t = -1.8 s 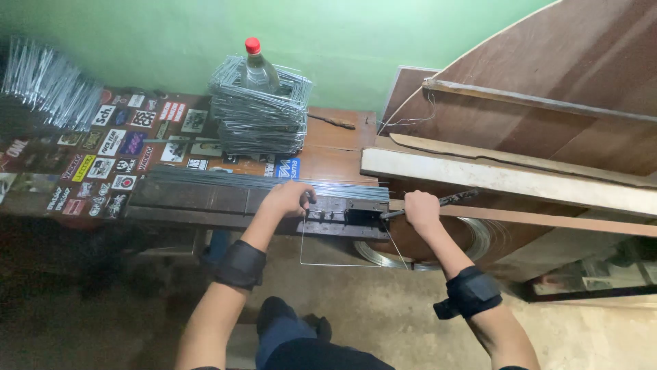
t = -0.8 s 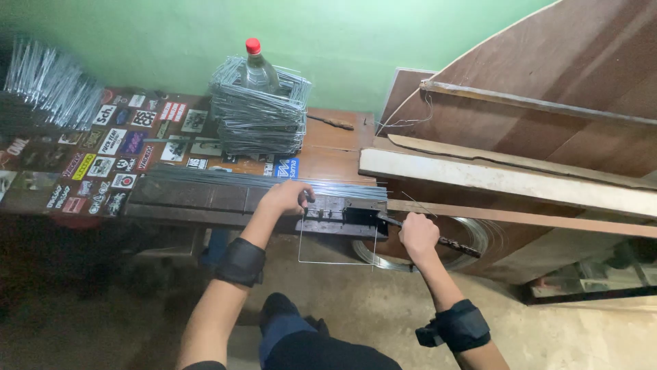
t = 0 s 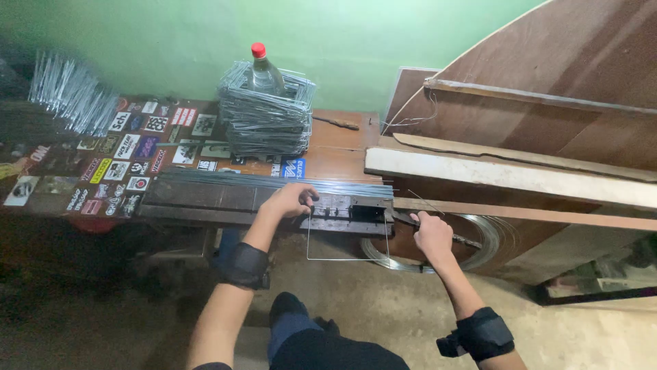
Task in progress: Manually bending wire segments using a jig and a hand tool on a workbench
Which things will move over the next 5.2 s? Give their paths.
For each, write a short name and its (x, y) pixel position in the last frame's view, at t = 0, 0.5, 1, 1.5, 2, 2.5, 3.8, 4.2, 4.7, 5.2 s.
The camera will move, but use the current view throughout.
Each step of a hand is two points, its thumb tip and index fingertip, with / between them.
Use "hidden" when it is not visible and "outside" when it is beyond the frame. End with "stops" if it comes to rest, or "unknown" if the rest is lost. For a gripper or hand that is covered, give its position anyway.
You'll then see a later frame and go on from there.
black metal bending lever tool: (434, 230) (436, 230) (435, 226) (433, 241) (435, 230) (407, 251) (399, 207) (405, 214) (409, 249) (417, 251)
wire segment bent into a rectangle: (348, 236) (348, 237) (347, 237) (342, 238) (345, 238) (346, 240) (359, 247) (361, 250) stops
left hand: (307, 213)/(316, 197) (308, 212)/(317, 196) (307, 212)/(315, 196) (306, 213)/(315, 196) (306, 212)/(315, 196) (305, 216)/(317, 200) (333, 216)/(334, 201) (332, 215)/(334, 205) (333, 211)/(343, 209) (333, 213)/(341, 205)
right hand: (417, 224)/(421, 219) (410, 230)/(412, 218) (401, 224)/(410, 219) (397, 228)/(409, 229) (406, 229)/(413, 221) (387, 244)/(385, 243) (378, 216)/(364, 206) (391, 217)/(380, 204) (388, 241)/(385, 227) (399, 245)/(398, 235)

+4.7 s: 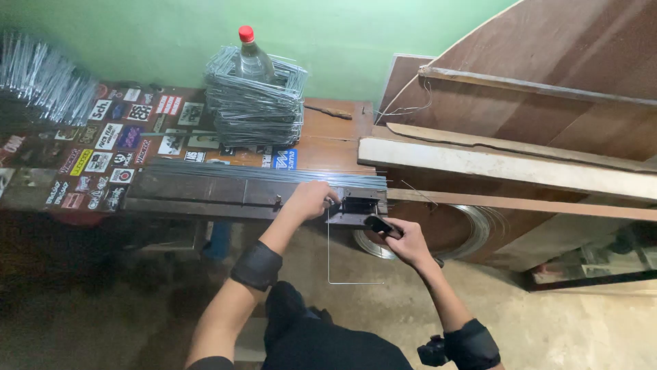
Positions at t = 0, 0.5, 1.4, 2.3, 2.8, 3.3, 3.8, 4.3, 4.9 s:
black metal bending lever tool: (404, 242) (412, 243) (411, 159) (397, 155) (402, 161) (418, 180) (424, 212) (423, 237) (404, 253)
right hand: (383, 233)/(380, 219) (394, 238)/(393, 227) (394, 172)/(395, 174) (384, 173)/(389, 176) (389, 177)/(391, 178) (402, 191)/(405, 190) (410, 221)/(412, 214) (401, 227)/(407, 223) (389, 244)/(384, 239)

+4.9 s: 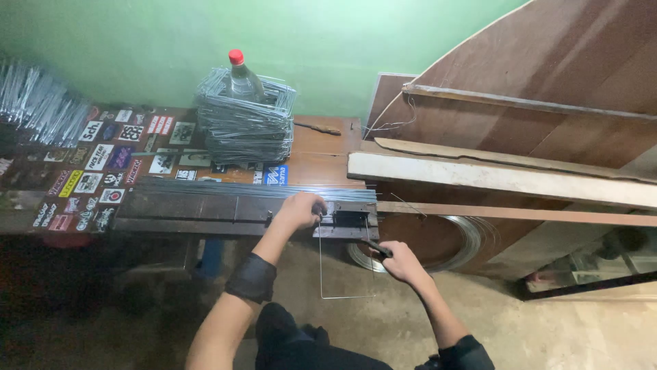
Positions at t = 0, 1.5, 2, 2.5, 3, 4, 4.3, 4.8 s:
black metal bending lever tool: (398, 263) (397, 289) (390, 290) (387, 271) (350, 259) (317, 248) (319, 210) (303, 175)
wire segment bent into a rectangle: (347, 260) (347, 260) (344, 255) (331, 234) (294, 224) (266, 200) (258, 172) (249, 120)
left hand: (317, 218)/(324, 209) (321, 223)/(327, 214) (327, 216)/(324, 211) (307, 203)/(304, 198) (254, 183)/(240, 189) (228, 176)/(227, 170) (210, 138)/(227, 123) (190, 119)/(209, 108)
right hand: (383, 254)/(378, 250) (378, 272)/(374, 269) (369, 282)/(374, 284) (368, 257)/(369, 260) (333, 246)/(332, 246) (309, 231)/(307, 237) (303, 200)/(303, 201) (283, 168)/(277, 158)

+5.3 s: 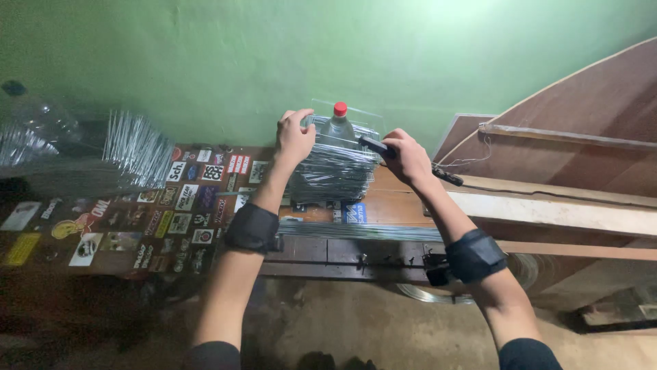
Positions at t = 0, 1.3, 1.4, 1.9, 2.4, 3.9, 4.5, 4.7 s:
black metal bending lever tool: (410, 161) (413, 219) (413, 220) (414, 219) (418, 218) (503, 266) stops
left hand: (312, 124)/(311, 111) (290, 222)/(290, 215) (290, 223)/(290, 217) (289, 218)/(290, 215) (292, 212)/(291, 208) (393, 265)/(396, 259) (389, 272)/(392, 260) (391, 276)/(392, 260)
right hand: (382, 152)/(380, 144) (399, 223)/(393, 216) (398, 219)/(392, 214) (397, 218)/(392, 212) (401, 221)/(396, 213) (481, 266)/(488, 260) (487, 263)/(487, 259) (478, 265)/(485, 260)

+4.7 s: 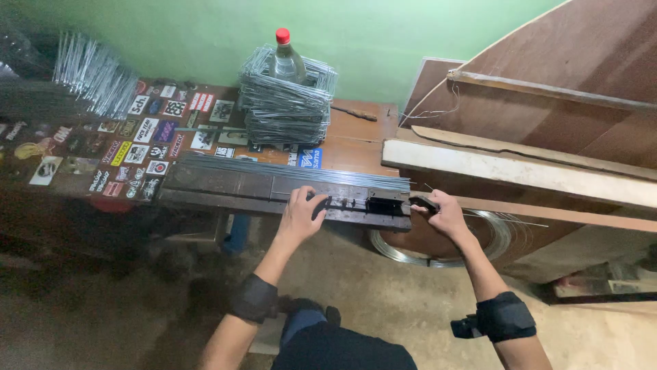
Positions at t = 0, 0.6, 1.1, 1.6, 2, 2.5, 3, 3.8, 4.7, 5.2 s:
black metal bending lever tool: (437, 210) (437, 205) (437, 208) (455, 193) (453, 174) (438, 167) (424, 159) (420, 160) (428, 165) (445, 188)
left hand: (323, 212)/(326, 197) (326, 217)/(327, 197) (327, 221)/(328, 198) stops
right hand: (413, 208)/(422, 204) (411, 206)/(417, 198) (411, 207)/(418, 200) (436, 199)/(430, 189) (423, 190)/(429, 189) (416, 188)/(418, 187) (411, 181)/(410, 182) (407, 179)/(411, 181) (407, 179)/(415, 184) (424, 194)/(428, 196)

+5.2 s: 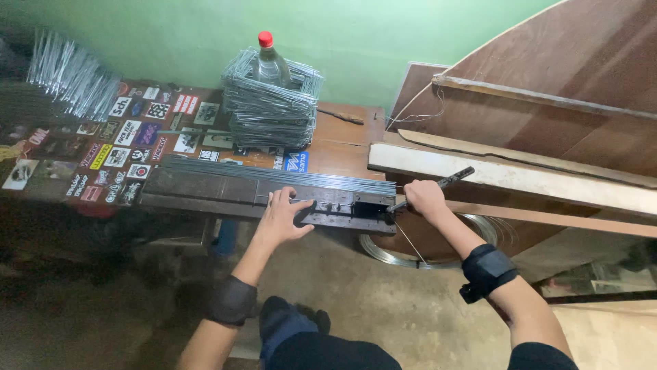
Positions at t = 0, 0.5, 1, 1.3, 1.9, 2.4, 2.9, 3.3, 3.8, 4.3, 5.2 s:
black metal bending lever tool: (431, 190) (437, 221) (436, 234) (437, 229) (413, 252) (409, 257) (432, 222) (428, 217) (409, 205) (411, 210) (429, 216)
long thin wire segment: (392, 219) (389, 225) (383, 225) (384, 226) (385, 225) (387, 226) (402, 218) (398, 213) (339, 226) (337, 229) (336, 233)
left hand: (310, 228)/(310, 203) (312, 229)/(311, 203) (313, 228)/(310, 201) (314, 227)/(310, 202) (322, 219)/(312, 201) (323, 195)/(309, 198) (306, 208)/(300, 201) (312, 211)/(303, 211) (330, 212)/(334, 198) (335, 211)/(340, 205) (334, 208)/(340, 206)
right hand: (411, 196)/(414, 198) (407, 212)/(418, 214) (405, 219)/(415, 221) (406, 217)/(416, 220) (396, 247)/(392, 241) (390, 249)/(387, 249) (416, 222)/(405, 206) (414, 219)/(399, 201) (386, 207)/(377, 201) (390, 219)/(375, 209) (407, 217)/(400, 208)

